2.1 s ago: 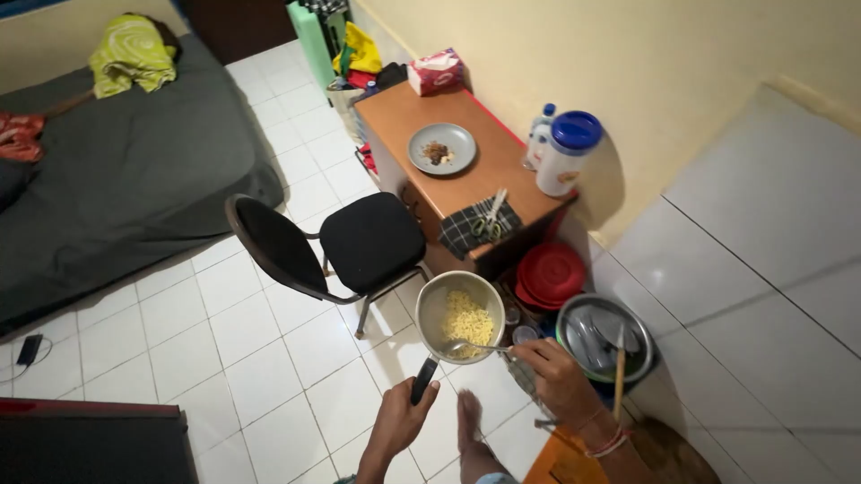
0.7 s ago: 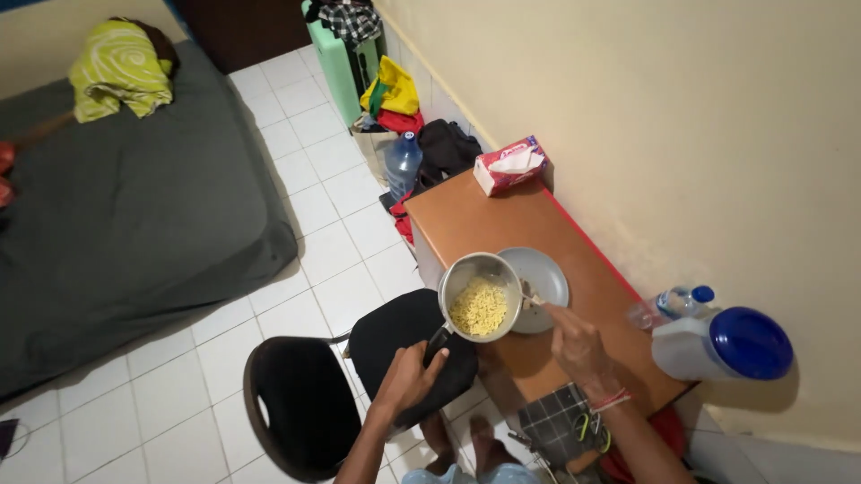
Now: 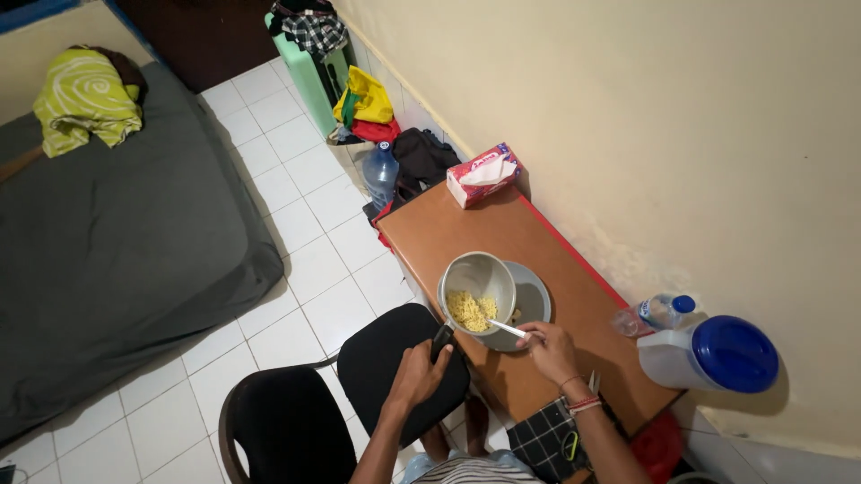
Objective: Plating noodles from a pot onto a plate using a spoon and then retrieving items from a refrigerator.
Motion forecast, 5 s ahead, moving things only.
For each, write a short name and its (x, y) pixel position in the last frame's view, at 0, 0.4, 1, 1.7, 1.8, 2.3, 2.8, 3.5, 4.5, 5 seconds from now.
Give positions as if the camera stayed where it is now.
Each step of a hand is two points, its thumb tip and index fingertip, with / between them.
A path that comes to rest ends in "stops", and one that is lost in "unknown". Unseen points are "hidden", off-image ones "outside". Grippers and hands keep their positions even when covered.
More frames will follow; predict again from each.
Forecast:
metal saucepan with black handle: (476, 294) (482, 292) (471, 289) (455, 289) (456, 289) (463, 291) (480, 293) (483, 290) (466, 286) (462, 286)
metal spoon: (500, 325) (497, 323) (509, 315) (548, 321) (547, 322) (545, 306) (532, 294) (504, 321) (540, 313) (539, 306)
yellow cooked noodles: (471, 311) (476, 305) (475, 298) (460, 297) (461, 298) (468, 299) (482, 302) (475, 307) (496, 300) (510, 312)
right hand: (529, 334)/(515, 331) (518, 329)/(508, 326) (538, 328)/(527, 322) (574, 339)/(563, 330) (572, 339)/(560, 332) (581, 334)/(567, 318) (545, 306)/(535, 292) (531, 326)/(521, 320) (573, 325)/(562, 317) (575, 330)/(560, 317)

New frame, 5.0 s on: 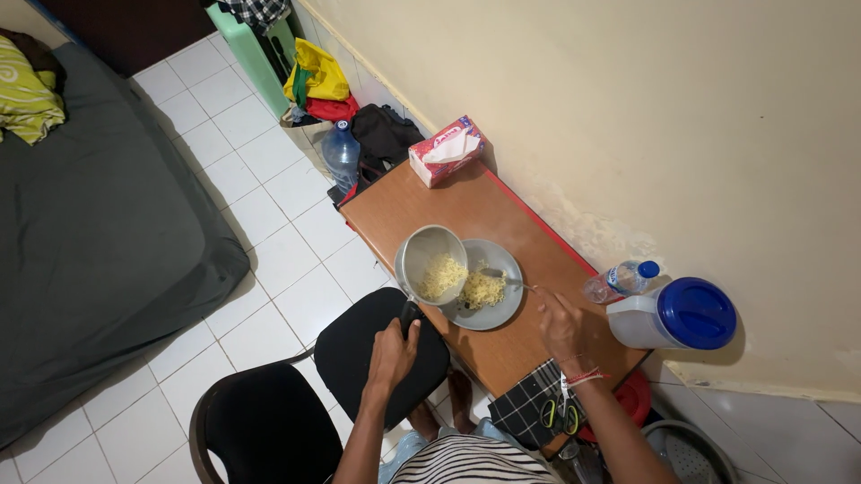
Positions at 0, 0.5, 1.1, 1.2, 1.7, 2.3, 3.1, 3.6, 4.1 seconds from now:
metal saucepan with black handle: (433, 268) (449, 270) (451, 267) (451, 266) (450, 267) (442, 258) (444, 261) (449, 262) (455, 258)
metal spoon: (511, 280) (494, 263) (482, 295) (479, 296) (471, 298) (507, 300) (517, 274) (498, 255) (494, 248)
yellow cooked noodles: (480, 289) (480, 289) (455, 291) (453, 290) (447, 289) (475, 289) (476, 300) stops
left hand: (412, 321)/(410, 339) (423, 323)/(417, 342) (428, 319)/(421, 338) (429, 319)/(423, 338) (428, 320)/(421, 338) (423, 315)/(417, 332) stops
right hand: (548, 300)/(532, 289) (518, 278)/(505, 270) (512, 302)/(497, 295) (506, 303)/(495, 296) (498, 302)/(489, 296) (536, 310)/(528, 301) (548, 293)/(529, 278) (529, 280)/(515, 272) (527, 266)/(516, 260)

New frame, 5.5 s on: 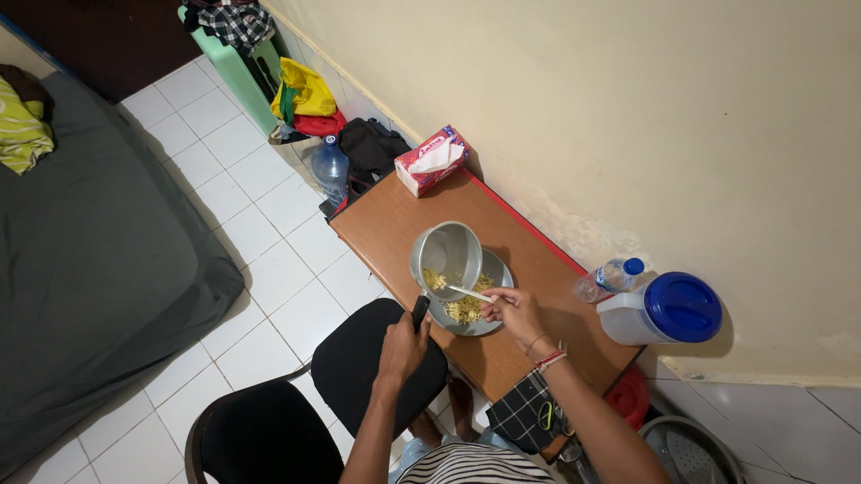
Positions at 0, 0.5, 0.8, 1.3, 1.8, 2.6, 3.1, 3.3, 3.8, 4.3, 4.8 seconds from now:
metal saucepan with black handle: (447, 263) (440, 265) (433, 262) (449, 263) (447, 263) (431, 260) (427, 263) (432, 266) (449, 269) (452, 272) (436, 272)
metal spoon: (463, 290) (509, 289) (516, 293) (488, 257) (471, 288) (495, 290) (510, 282) (498, 274) (479, 271) (474, 290) (486, 281)
right hand: (494, 296)/(481, 289) (541, 300)/(530, 291) (536, 307)/(524, 294) (517, 276)/(501, 266) (502, 295)/(486, 290) (535, 292)/(524, 288) (547, 296)/(532, 288) (538, 291)/(524, 280) (511, 271)/(497, 266) (510, 284)/(494, 284) (531, 279)/(514, 274)

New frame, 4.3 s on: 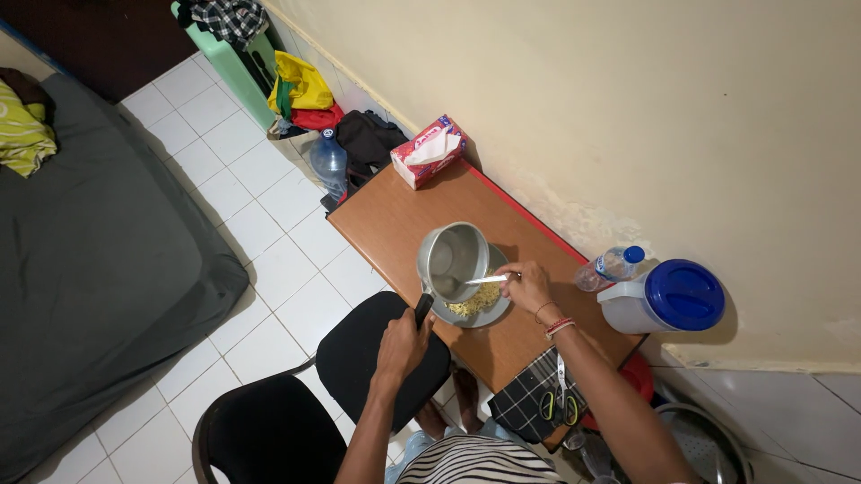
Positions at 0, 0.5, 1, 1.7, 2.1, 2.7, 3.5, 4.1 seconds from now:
metal saucepan with black handle: (452, 263) (436, 264) (424, 270) (396, 309) (397, 313) (393, 310) (394, 308) (403, 301)
metal spoon: (475, 281) (487, 271) (507, 269) (500, 281) (509, 265) (497, 282) (507, 263) (508, 291)
left hand: (431, 314)/(421, 333) (417, 321)/(411, 337) (406, 326)/(401, 344) (392, 370)/(387, 390) (393, 373)/(387, 399) (391, 371)/(385, 397) (390, 369)/(384, 396) (399, 363)/(392, 389)
right hand: (511, 274)/(495, 274) (532, 268)/(515, 264) (542, 277)/(526, 269) (526, 292)/(516, 280) (545, 272)/(534, 263) (528, 285)/(513, 284) (539, 270)/(532, 271) (530, 301)/(525, 295)

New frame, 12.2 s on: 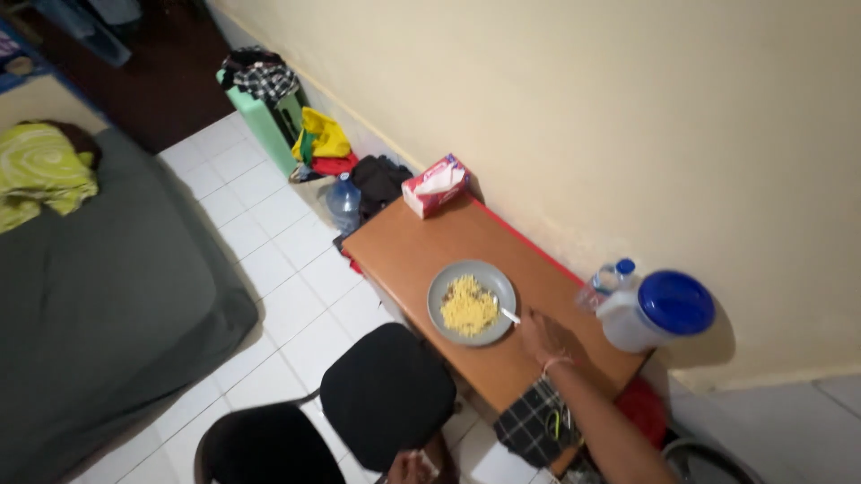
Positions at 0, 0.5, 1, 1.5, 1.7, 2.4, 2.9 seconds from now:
metal spoon: (506, 312) (515, 302) (492, 310) (485, 311) (499, 317) (482, 324) (481, 321)
left hand: (423, 419)/(430, 429) (451, 333)/(455, 340) (445, 330)/(446, 336) stops
right hand: (523, 309)/(522, 325) (536, 310)/(526, 307) (502, 317)/(492, 312) (501, 319)/(491, 311) (511, 329)/(496, 319) (493, 337)/(490, 327) (489, 338)/(492, 329)

